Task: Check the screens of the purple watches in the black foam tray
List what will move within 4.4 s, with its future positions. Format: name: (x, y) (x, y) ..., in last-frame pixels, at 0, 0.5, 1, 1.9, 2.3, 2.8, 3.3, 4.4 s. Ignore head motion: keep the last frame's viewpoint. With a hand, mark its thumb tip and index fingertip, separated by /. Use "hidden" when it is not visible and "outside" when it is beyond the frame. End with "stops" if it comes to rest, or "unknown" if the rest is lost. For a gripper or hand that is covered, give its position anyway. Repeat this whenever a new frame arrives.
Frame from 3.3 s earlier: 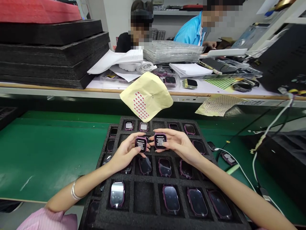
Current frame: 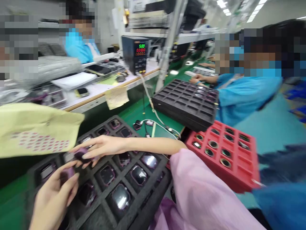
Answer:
purple smartwatch: (68, 175) (69, 173) (63, 176) (60, 179) (53, 182) (60, 172) (60, 174) (59, 185)
purple smartwatch with yellow tag: (82, 155) (79, 150) (79, 157) (80, 158) (80, 158) (81, 158) (84, 155) (75, 165)
left hand: (79, 170)/(77, 162) (78, 169)/(72, 157) (73, 172)/(69, 160) (71, 173)/(67, 163) (66, 175)/(59, 164) (59, 172)/(63, 156) (61, 178)/(62, 157) (71, 178)/(69, 170)
right hand: (83, 159)/(69, 154) (82, 147)/(72, 145) (81, 158)/(75, 152) (82, 161)/(77, 153) (82, 161)/(77, 153) (79, 154)/(71, 153) (85, 166)/(71, 151) (78, 165)/(66, 159)

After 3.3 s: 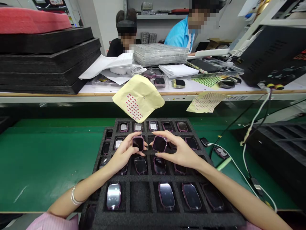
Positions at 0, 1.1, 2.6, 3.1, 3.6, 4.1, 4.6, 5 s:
purple smartwatch: (138, 144) (135, 150) hidden hidden hidden (139, 146) (136, 148) (138, 147)
left hand: (139, 148)/(142, 132) (143, 153)/(143, 145) unknown
right hand: (156, 153)/(152, 133) (160, 151)/(151, 138) (162, 157)/(157, 153) unknown

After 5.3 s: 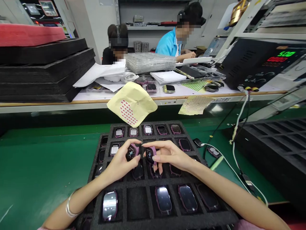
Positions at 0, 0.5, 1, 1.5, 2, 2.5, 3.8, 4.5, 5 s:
purple smartwatch: (132, 152) (128, 156) (131, 154) (129, 151) (133, 148) (134, 149) (128, 158) (131, 155) (129, 153)
purple smartwatch with yellow tag: (151, 155) (158, 160) (155, 154) (153, 150) (152, 145) (152, 146) (155, 159) (154, 155) (153, 153)
left hand: (138, 155)/(140, 144) (138, 158)/(133, 149) (141, 156)/(138, 147) (139, 151)/(136, 144) (134, 149)/(137, 137) (135, 151)/(138, 139) (140, 160)/(134, 151) (139, 156)/(137, 149) (137, 154)/(134, 147)
right hand: (153, 157)/(141, 144) (163, 169)/(144, 152) (159, 158)/(145, 143) (157, 152)/(145, 138) (153, 147)/(146, 133) (152, 147)/(146, 135) (157, 167)/(141, 150) (157, 159)/(144, 145) (156, 155)/(144, 143)

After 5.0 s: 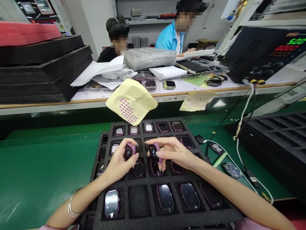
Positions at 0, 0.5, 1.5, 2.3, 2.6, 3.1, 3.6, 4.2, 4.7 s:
purple smartwatch with yellow tag: (154, 152) (151, 147) (149, 145) (149, 153) (150, 153) (150, 155) (150, 153) (154, 151) (149, 148)
left hand: (138, 153)/(135, 145) (139, 150)/(139, 139) (141, 154)/(139, 140) (138, 155)/(139, 147) (136, 155)/(138, 149) (138, 154)/(138, 145) (137, 154)/(136, 149) (137, 152)/(133, 148) (137, 146)/(137, 140)
right hand: (157, 153)/(144, 141) (155, 147)/(145, 134) (155, 148)/(145, 133) (152, 156)/(142, 144) (152, 156)/(142, 144) (151, 158)/(141, 146) (152, 156)/(142, 146) (156, 154)/(146, 142) (153, 150)/(143, 136)

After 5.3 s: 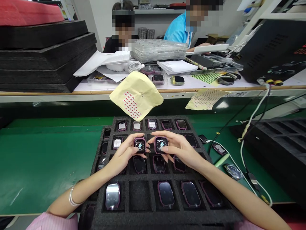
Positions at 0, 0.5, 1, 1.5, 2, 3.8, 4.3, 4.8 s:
purple smartwatch: (140, 146) (140, 147) (140, 147) (138, 146) (136, 144) (135, 157) stops
purple smartwatch with yellow tag: (161, 145) (161, 147) (159, 147) (152, 133) (155, 141) stops
purple smartwatch: (159, 164) (159, 164) (159, 164) (159, 164) (157, 165) (168, 162) (174, 167) (180, 172)
left hand: (139, 148)/(144, 134) (141, 150)/(145, 136) (143, 146)/(145, 136) (142, 144)/(144, 135) (144, 148)/(141, 134) (142, 162)/(139, 157) unknown
right hand: (160, 147)/(152, 134) (158, 146)/(151, 137) (159, 157)/(152, 138) (152, 140)/(146, 125) (157, 164)/(157, 160) (166, 159)/(149, 146) unknown

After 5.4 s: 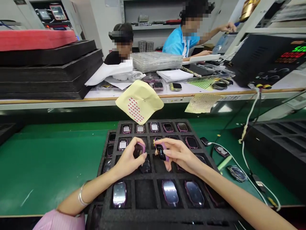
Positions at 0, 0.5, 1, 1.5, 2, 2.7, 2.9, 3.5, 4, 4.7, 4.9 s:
left hand: (144, 154)/(143, 148) (147, 154)/(148, 143) (145, 153)/(148, 142) (148, 156)/(147, 145) (147, 155)/(143, 149) (145, 155)/(143, 150) (145, 154)/(142, 149) (144, 152)/(141, 147) (145, 154)/(141, 150) (142, 153)/(147, 143) (142, 153)/(147, 143)

